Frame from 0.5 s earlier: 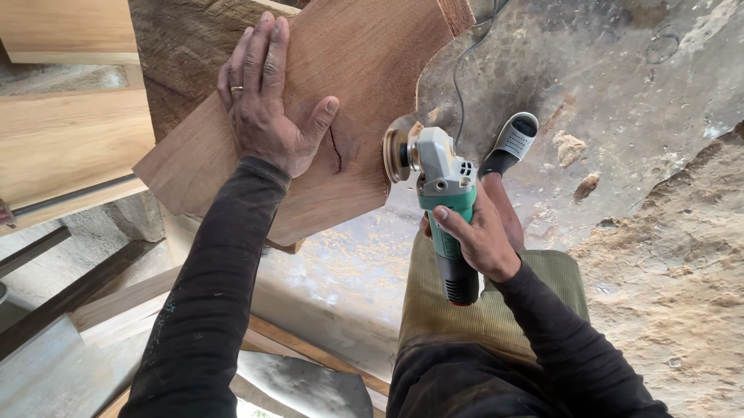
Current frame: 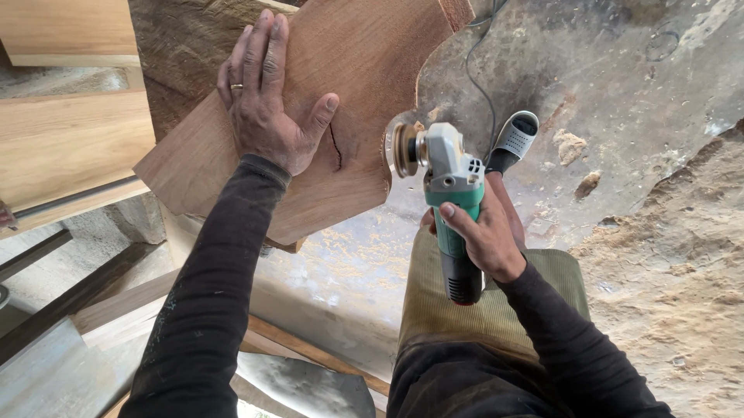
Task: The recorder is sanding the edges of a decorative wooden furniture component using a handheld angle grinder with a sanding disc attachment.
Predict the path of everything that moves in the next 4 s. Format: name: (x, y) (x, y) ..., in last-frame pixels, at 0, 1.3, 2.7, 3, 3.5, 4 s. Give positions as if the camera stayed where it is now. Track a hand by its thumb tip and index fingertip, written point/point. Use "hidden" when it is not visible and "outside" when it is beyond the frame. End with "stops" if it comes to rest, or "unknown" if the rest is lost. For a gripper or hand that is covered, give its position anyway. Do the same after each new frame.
green and silver angle grinder: (453, 203) (448, 213) (448, 194) (452, 211) (455, 200) (448, 232)
left hand: (338, 100)/(279, 23) (338, 98)/(279, 22) (335, 94)/(275, 11) (334, 93)/(276, 9) (334, 89)/(274, 7) (337, 82)/outside
right hand: (443, 211)/(442, 186) (440, 218)/(439, 190) (441, 193)/(437, 171) (443, 210)/(441, 186) (449, 203)/(445, 180) (438, 236)/(437, 210)

